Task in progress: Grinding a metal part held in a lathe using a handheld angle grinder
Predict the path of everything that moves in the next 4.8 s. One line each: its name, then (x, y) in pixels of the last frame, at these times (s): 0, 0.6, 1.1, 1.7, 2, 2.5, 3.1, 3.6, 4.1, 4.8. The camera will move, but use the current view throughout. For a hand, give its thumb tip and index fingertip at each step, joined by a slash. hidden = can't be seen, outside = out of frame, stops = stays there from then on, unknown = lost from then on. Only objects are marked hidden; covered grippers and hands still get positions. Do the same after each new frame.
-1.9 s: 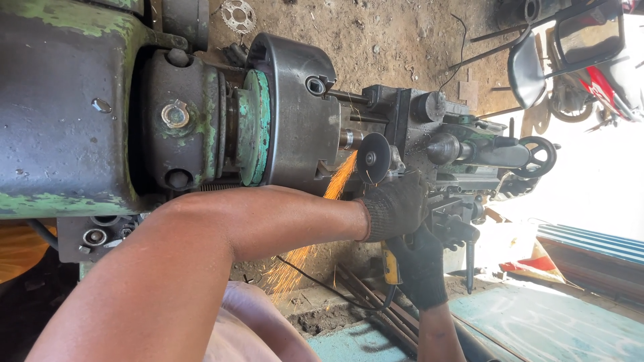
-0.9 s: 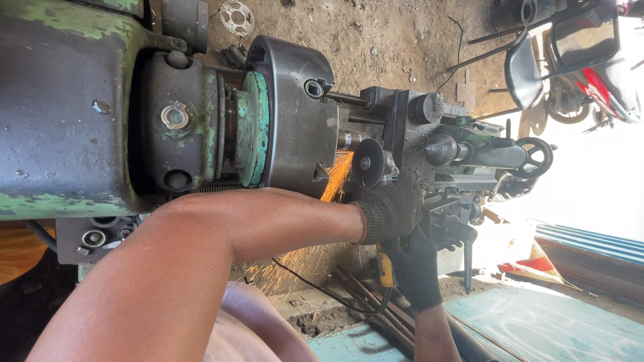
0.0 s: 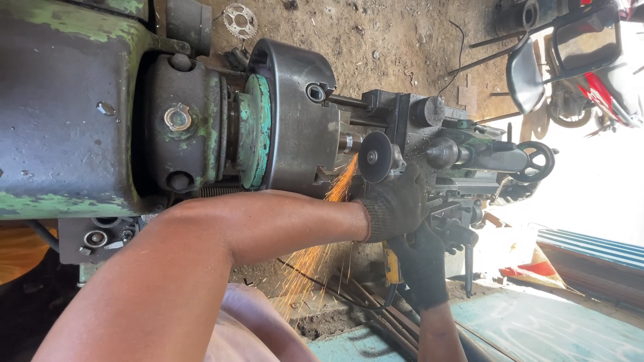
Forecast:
yellow angle grinder: (382, 175) (379, 179) (377, 181) (376, 183) (373, 185) (378, 178) (378, 179) (377, 181) (379, 178) (381, 176)
left hand: (392, 192)/(400, 198) (397, 211)/(402, 207) (394, 205)/(399, 206) (392, 197)/(397, 204) (393, 209)/(399, 209) (400, 210)/(407, 205) (393, 199)/(401, 200) (396, 201)/(400, 200) (396, 203)/(400, 202) (390, 197)/(394, 201)
right hand: (390, 230)/(397, 219) (387, 232)/(394, 215) (384, 235)/(387, 227) (383, 235)/(388, 225) (382, 238)/(386, 237) (386, 232)/(391, 220) (385, 232)/(390, 217) (384, 234)/(387, 226) (386, 232)/(395, 232) (382, 221)/(397, 214)

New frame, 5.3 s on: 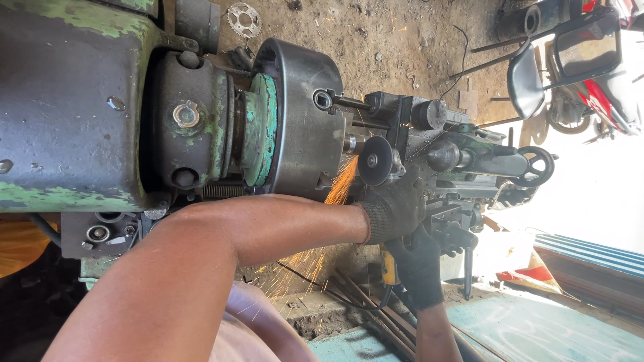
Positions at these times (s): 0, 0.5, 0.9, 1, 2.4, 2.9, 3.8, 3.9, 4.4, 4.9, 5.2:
yellow angle grinder: (382, 178) (381, 181) (381, 179) (382, 178) (384, 175) (380, 180) (398, 214) (393, 261) (393, 277) (394, 239) (404, 209)
round steel lathe chuck: (305, 124) (305, 124) (305, 124) (305, 124) (305, 124) (305, 124) (305, 124) (305, 124) (301, 154) (298, 136) (303, 122)
left hand: (396, 197)/(394, 202) (395, 205)/(409, 200) (396, 203)/(397, 207) (397, 204)/(393, 209) (398, 196)/(395, 198) (394, 203)/(393, 200) (419, 246)/(456, 242) (429, 221)/(416, 216) (367, 164)/(341, 114) (348, 223)/(346, 174) (428, 243)/(435, 238)
right hand: (386, 221)/(399, 217) (386, 235)/(391, 230) (387, 231)/(389, 222) (388, 230)/(390, 221) (388, 222)/(404, 214) (385, 229)/(404, 218) (374, 276)/(386, 263) (377, 282)/(392, 256) (375, 309)/(396, 274) (376, 268)/(394, 240) (378, 256)/(395, 237)

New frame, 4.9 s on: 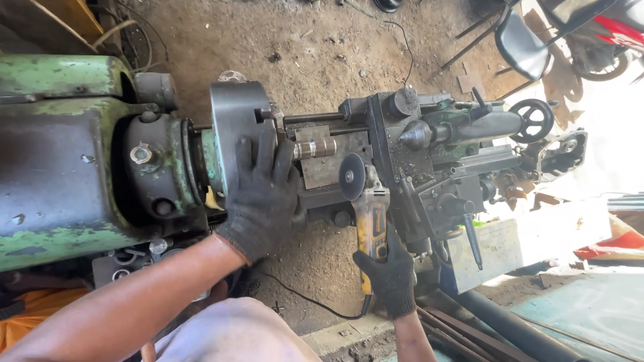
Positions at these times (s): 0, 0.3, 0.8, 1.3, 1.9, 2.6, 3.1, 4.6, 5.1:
yellow angle grinder: (370, 221) (366, 189) (354, 180) (354, 183) (350, 179) (347, 184) (348, 182) (345, 179) (345, 176)
round steel lathe chuck: (248, 151) (247, 137) stops
left hand: (308, 213)/(293, 170) (393, 214)/(400, 207) (400, 176)/(404, 200) (396, 198)/(400, 175) (375, 195)/(362, 197) (362, 197)/(355, 203) (358, 191)/(360, 197) (339, 196)/(357, 185) (354, 181)/(359, 183)
right hand: (358, 253)/(374, 223) (355, 240)/(370, 219) (355, 236)/(370, 230) (358, 232)/(371, 230) (362, 227)/(369, 228) (358, 231)/(369, 232) (361, 229)/(372, 232) (356, 226)/(365, 218) (358, 223)/(367, 221)

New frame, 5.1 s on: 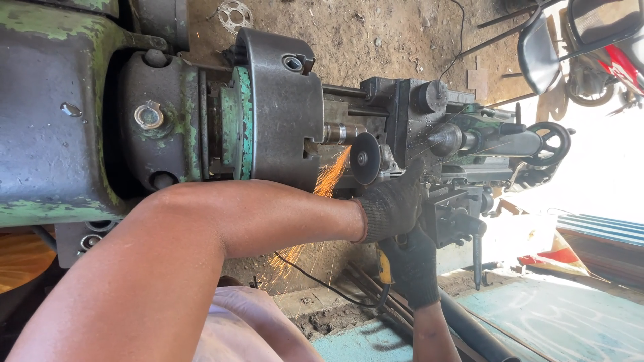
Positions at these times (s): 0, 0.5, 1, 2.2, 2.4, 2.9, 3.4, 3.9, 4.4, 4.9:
left hand: (385, 185)/(389, 187) (385, 189)/(383, 193) (373, 202)/(386, 191) (385, 195)/(390, 195) (390, 191)/(392, 192) (378, 176)/(406, 185) (391, 185)/(397, 188) (397, 193)/(399, 190) (388, 191)/(401, 189) (389, 195)/(387, 193)
right hand: (381, 232)/(388, 229) (378, 216)/(391, 217) (378, 217)/(387, 220) (377, 234)/(383, 224) stops

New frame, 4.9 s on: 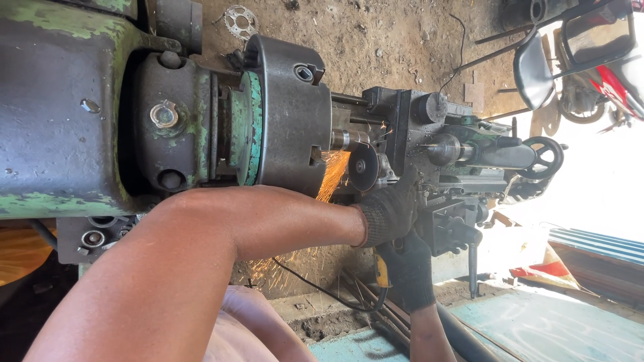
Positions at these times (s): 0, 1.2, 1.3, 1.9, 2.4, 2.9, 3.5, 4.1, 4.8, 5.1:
left hand: (389, 202)/(387, 200) (404, 194)/(404, 190) (398, 193)/(403, 192) (384, 190)/(408, 192) (383, 210)/(388, 205) (389, 196)/(404, 196) (392, 200)/(402, 195) (393, 195)/(405, 191) (394, 195)/(409, 190) (399, 197)/(412, 189)

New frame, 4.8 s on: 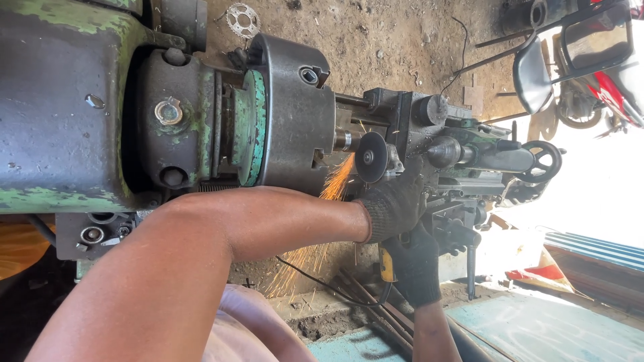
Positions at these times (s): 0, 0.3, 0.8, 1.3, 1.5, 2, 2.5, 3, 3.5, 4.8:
yellow angle grinder: (380, 175) (379, 177) (376, 179) (376, 180) (381, 171) (381, 172) (376, 177) (371, 183) (373, 181) (519, 235)
round steel lathe chuck: (297, 118) (297, 118) (297, 118) (297, 118) (297, 118) (297, 118) (297, 118) (297, 118) (297, 118) (280, 143)
left hand: (395, 197)/(410, 192) (400, 199)/(413, 191) (394, 199)/(395, 201) (393, 201)/(408, 194) (394, 196)/(406, 191) (395, 195)/(398, 190) (387, 199)/(395, 198) (392, 210)/(382, 203) (367, 202)/(388, 210) (338, 131)/(329, 97)
right hand: (383, 231)/(389, 219) (383, 231)/(389, 218) (381, 236)/(387, 233) (381, 235)/(386, 228) (383, 228)/(390, 219) (385, 229)/(392, 218) (380, 226)/(387, 224) (379, 236)/(382, 230) (380, 236)/(386, 237) (489, 240)/(495, 246)

